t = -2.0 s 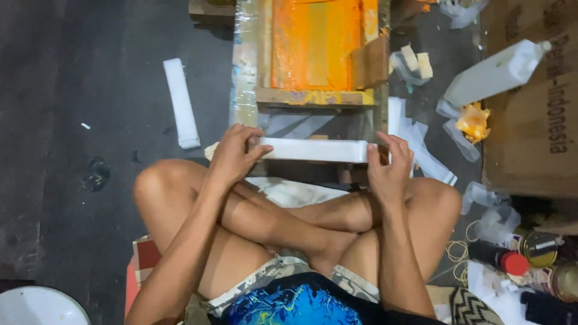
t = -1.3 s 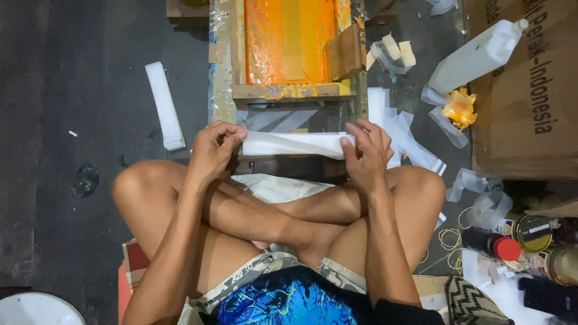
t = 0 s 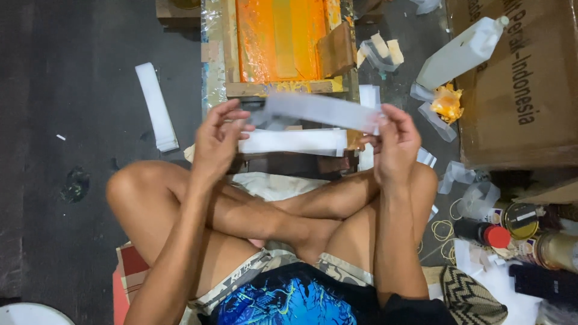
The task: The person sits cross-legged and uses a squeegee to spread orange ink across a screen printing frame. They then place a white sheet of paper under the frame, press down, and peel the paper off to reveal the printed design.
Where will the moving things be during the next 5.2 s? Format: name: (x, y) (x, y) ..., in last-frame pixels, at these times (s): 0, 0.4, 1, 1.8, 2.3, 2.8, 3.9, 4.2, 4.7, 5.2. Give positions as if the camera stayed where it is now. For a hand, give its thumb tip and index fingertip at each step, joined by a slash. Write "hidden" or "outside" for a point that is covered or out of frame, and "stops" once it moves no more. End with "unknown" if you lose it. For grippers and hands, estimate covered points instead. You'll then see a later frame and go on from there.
single translucent white strip: (322, 111) (339, 107) (326, 106) (309, 130) (301, 126) (309, 153) (291, 127) (288, 131) (322, 130) (305, 95)
wooden screen printing frame with orange ink: (284, 40) (284, 40) (284, 40) (284, 40) (284, 40) (284, 40) (284, 40) (284, 40) (282, 36) (284, 7)
left hand: (239, 122)/(236, 100) (321, 163)/(327, 132) (332, 136)/(326, 114) (271, 133)/(278, 126) (251, 127)/(263, 119) (278, 129)/(281, 100) (240, 116)/(242, 101) (236, 111)/(241, 99) (236, 106)/(222, 91) (225, 59)/(213, 48)
right hand: (382, 119)/(386, 106) (386, 131)/(384, 120) (374, 126)/(381, 108) (373, 125)/(381, 105) (360, 134)/(367, 118) (305, 145)/(293, 136) (348, 144)/(342, 130) (340, 151)/(339, 134) (372, 141)/(369, 131) (330, 130)/(334, 106)

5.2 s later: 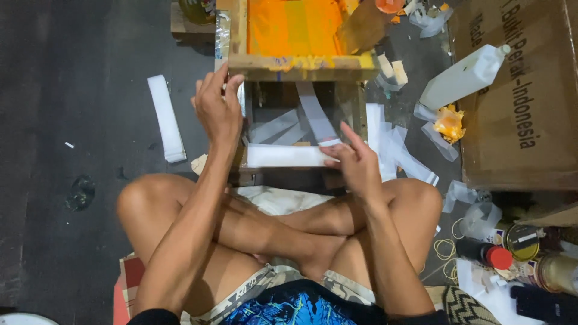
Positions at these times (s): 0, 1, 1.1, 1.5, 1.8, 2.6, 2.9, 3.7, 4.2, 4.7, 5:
single translucent white strip: (315, 113) (280, 63) (279, 61) (279, 58) (279, 56) (282, 55) (284, 56) (287, 57) (287, 57) (295, 78) (295, 78)
wooden screen printing frame with orange ink: (298, 29) outside outside outside outside outside outside outside outside outside (299, 25)
left hand: (241, 76)/(230, 66) (232, 31)/(223, 33) (231, 30)/(221, 33) (231, 31)/(223, 32) (232, 32)/(224, 34) (231, 32)/(224, 35) (232, 32)/(224, 34) (232, 32)/(224, 35) (232, 31)/(224, 35) (236, 49)/(227, 51) (241, 98)/(234, 95)
right hand: (339, 148)/(344, 124) (302, 131)/(298, 122) (301, 135)/(297, 123) (300, 133)/(298, 121) (300, 131)/(298, 114) (302, 129)/(297, 111) (303, 130)/(298, 112) (301, 130)/(297, 112) (302, 129)/(298, 111) (305, 135)/(301, 121) (315, 141)/(310, 128)

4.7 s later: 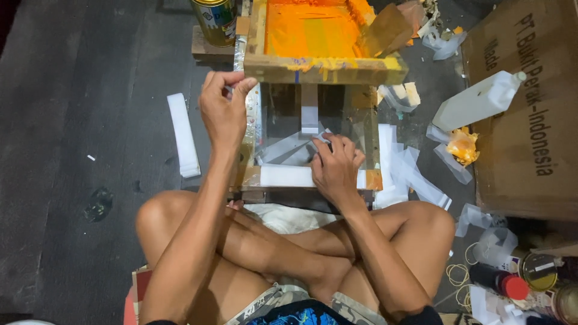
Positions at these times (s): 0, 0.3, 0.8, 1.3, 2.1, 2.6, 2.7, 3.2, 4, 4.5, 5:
stack of white strips: (305, 177) (305, 177) (305, 177) (313, 178) (314, 171) (313, 169) (313, 171) (315, 172) (317, 170) (313, 173) (316, 178)
wooden screen printing frame with orange ink: (319, 32) (316, 56) (318, 85) stops
left hand: (254, 77)/(245, 78) (256, 120)/(249, 118) (264, 138)/(251, 125) (295, 189)/(299, 170) (292, 174)/(291, 169) (295, 181)/(287, 159) (289, 179)/(283, 159) (275, 177)/(279, 169) (269, 174)/(264, 153) (274, 175)/(274, 153) (288, 190)/(297, 171)
right hand: (317, 157)/(314, 143) (326, 163)/(322, 151) (331, 183)/(336, 156) (334, 190)/(333, 167) (340, 181)/(341, 171) (347, 179)/(342, 163) (353, 178)/(346, 163) (358, 179)/(356, 166) (366, 178)/(372, 160) (358, 181)/(360, 155) (342, 194)/(342, 169)

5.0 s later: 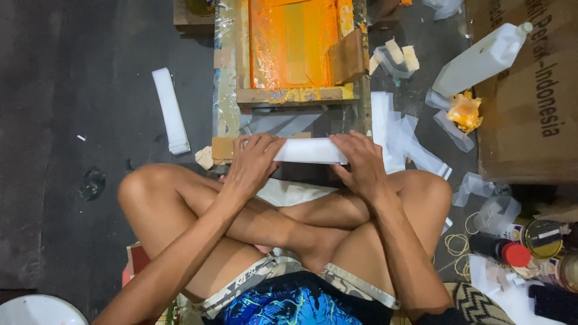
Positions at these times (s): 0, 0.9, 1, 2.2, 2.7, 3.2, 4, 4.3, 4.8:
stack of white strips: (307, 150) (317, 136) (317, 136) (313, 139) (302, 138) (306, 141) (306, 144) (306, 146) (305, 150)
left hand: (277, 163)/(285, 142) (277, 140)/(287, 139) (280, 146)/(287, 148) (288, 144)/(287, 137) (268, 148)/(264, 130) (263, 150)/(263, 140) (266, 147)/(266, 129) (284, 163)/(281, 133) (279, 167)/(282, 139)
right hand: (333, 165)/(331, 138) (344, 147)/(346, 135) (347, 142)/(350, 133) (342, 142)/(339, 125) (342, 143)/(338, 133) (348, 148)/(345, 131) (350, 147)/(347, 127) (329, 160)/(333, 132) (336, 163)/(334, 139)

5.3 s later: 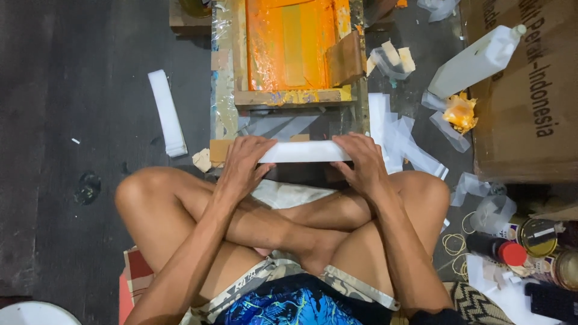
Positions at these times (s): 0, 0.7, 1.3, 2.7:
left hand: (273, 163)/(277, 141) (273, 155)/(270, 133) (269, 148)/(266, 143) (273, 168)/(270, 135)
right hand: (336, 163)/(333, 139) (344, 153)/(342, 145) (344, 146)/(347, 135) (342, 170)/(342, 139)

